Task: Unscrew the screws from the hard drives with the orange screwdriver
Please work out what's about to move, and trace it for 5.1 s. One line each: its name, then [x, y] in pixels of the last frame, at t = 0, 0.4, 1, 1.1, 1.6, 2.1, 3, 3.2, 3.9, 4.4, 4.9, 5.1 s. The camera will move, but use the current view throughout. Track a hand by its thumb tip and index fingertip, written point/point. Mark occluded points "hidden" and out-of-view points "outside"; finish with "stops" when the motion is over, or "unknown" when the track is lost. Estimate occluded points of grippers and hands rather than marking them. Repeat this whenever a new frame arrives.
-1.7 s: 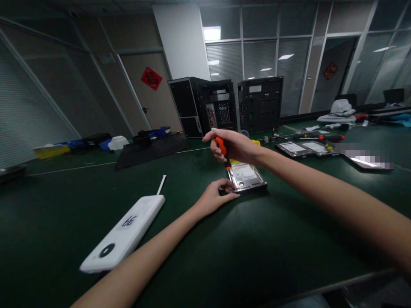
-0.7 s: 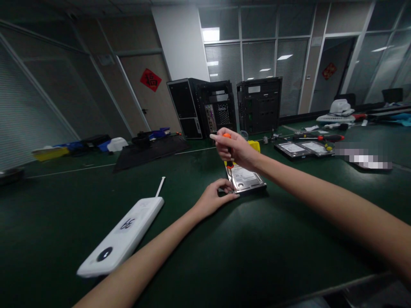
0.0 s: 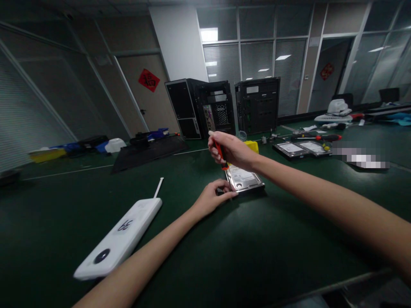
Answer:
left hand: [238, 193]/[236, 192] [238, 192]/[237, 193] [235, 196]/[230, 191] [235, 194]/[231, 192] [236, 192]/[235, 192] [236, 192]/[236, 191] [238, 197]/[237, 182] stops
right hand: [212, 135]/[211, 146] [203, 141]/[204, 150] [211, 135]/[212, 146] [212, 136]/[213, 145] [209, 140]/[214, 147] [220, 130]/[215, 141] [217, 134]/[216, 143] [212, 138]/[216, 143] [214, 141]/[220, 141] [218, 136]/[218, 142] [215, 131]/[206, 147] [218, 132]/[213, 144]

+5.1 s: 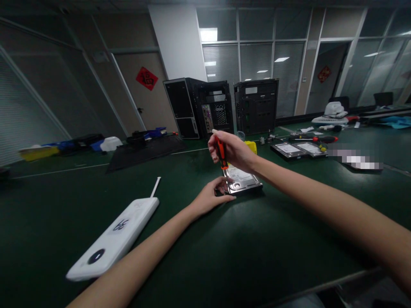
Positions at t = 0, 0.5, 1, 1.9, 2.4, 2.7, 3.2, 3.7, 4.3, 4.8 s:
orange and black screwdriver: [223, 162] [222, 162] [224, 163] [223, 160] [249, 147] [254, 151] [256, 161] [254, 162] [247, 169] [243, 165]
silver hard drive: [243, 180] [242, 181] [242, 180] [241, 179] [240, 179] [241, 178] [240, 178] [240, 178] [238, 193] [238, 192]
left hand: [236, 198]/[235, 182] [235, 198]/[235, 182] [236, 197]/[235, 182] [235, 199]/[234, 182] [233, 199]/[232, 183] [228, 201]/[227, 193] [223, 184]/[223, 185] [226, 168]/[223, 167] [230, 170]/[225, 163] [227, 167]/[223, 161]
right hand: [216, 132]/[212, 144] [213, 131]/[205, 144] [213, 141]/[217, 143] [210, 142]/[207, 139] [248, 126]/[247, 123] [251, 130]/[249, 129] [245, 165]/[246, 166] [243, 165]/[243, 165] [233, 174]/[226, 168] [228, 169]/[227, 165]

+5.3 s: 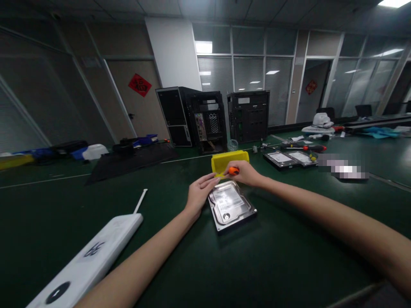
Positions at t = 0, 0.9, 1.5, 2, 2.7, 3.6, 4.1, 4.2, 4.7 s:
orange and black screwdriver: [240, 171] [245, 166] [247, 163] [243, 181] [245, 210] [247, 209] [249, 205] [251, 201] [254, 192]
left hand: [219, 179]/[217, 174] [216, 181]/[209, 175] [226, 185]/[227, 173] [230, 199]/[231, 193] [224, 235]/[234, 205] [226, 229]/[234, 210] [226, 231]/[230, 213] [225, 231]/[228, 215] [226, 226]/[228, 221]

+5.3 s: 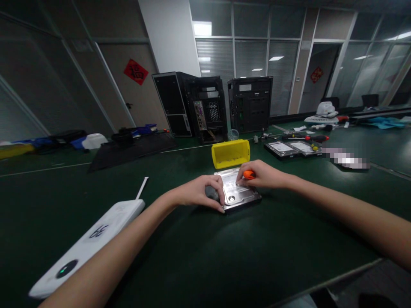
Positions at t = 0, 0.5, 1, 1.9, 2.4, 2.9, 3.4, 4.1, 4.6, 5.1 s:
orange and black screwdriver: [255, 175] [253, 157] [219, 170] [218, 170] [218, 168] [225, 165] [238, 168] [240, 167] stops
left hand: [223, 212]/[225, 206] [222, 213]/[225, 206] [224, 211]/[224, 204] [223, 209]/[223, 204] [223, 209]/[225, 203] [224, 217]/[226, 203] [226, 217]/[231, 217] [221, 204]/[224, 203] [222, 206]/[228, 206] [222, 207]/[227, 205]
right hand: [242, 184]/[239, 183] [245, 141]/[231, 136] [206, 156]/[200, 151] [205, 157]/[198, 152] [202, 158]/[195, 152] [210, 154]/[202, 149] [224, 159]/[216, 154] [225, 157]/[217, 151] [229, 157]/[221, 152] [230, 157]/[222, 152]

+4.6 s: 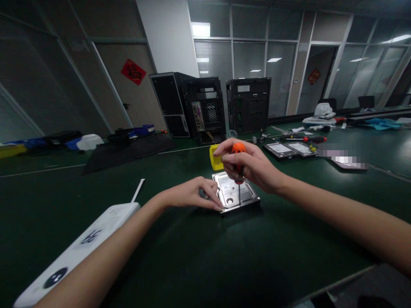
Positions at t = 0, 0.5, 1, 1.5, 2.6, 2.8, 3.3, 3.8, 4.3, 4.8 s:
orange and black screwdriver: [239, 171] [240, 171] [240, 171] [240, 172] [221, 177] [218, 178] [218, 178] [218, 177] [217, 178] [215, 175]
left hand: [220, 210]/[226, 209] [219, 210]/[225, 208] [222, 214]/[224, 210] [223, 215]/[227, 210] stops
right hand: [226, 160]/[218, 155] [228, 160]/[219, 155] [227, 162]/[218, 156] [227, 162]/[219, 157] [205, 166]/[202, 161] [201, 165]/[199, 162] [200, 164]/[199, 162] [200, 163]/[199, 160] [196, 166]/[197, 162] [196, 157]/[191, 153]

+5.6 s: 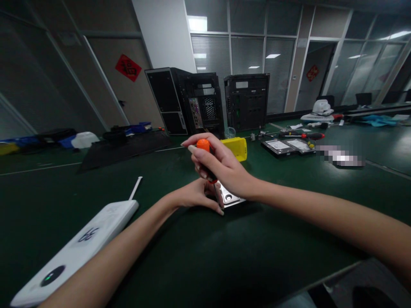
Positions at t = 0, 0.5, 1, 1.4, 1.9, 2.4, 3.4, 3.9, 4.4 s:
orange and black screwdriver: [211, 171] [212, 171] [214, 169] [217, 170] [227, 168] [259, 164] [228, 167] [226, 170] [229, 173]
right hand: [192, 153]/[185, 148] [197, 151]/[190, 146] [200, 161]/[196, 151] [203, 160]/[201, 150] [220, 153]/[219, 144] [257, 143]/[254, 142] [223, 150]/[222, 143] [222, 153]/[221, 143] [226, 159]/[226, 150]

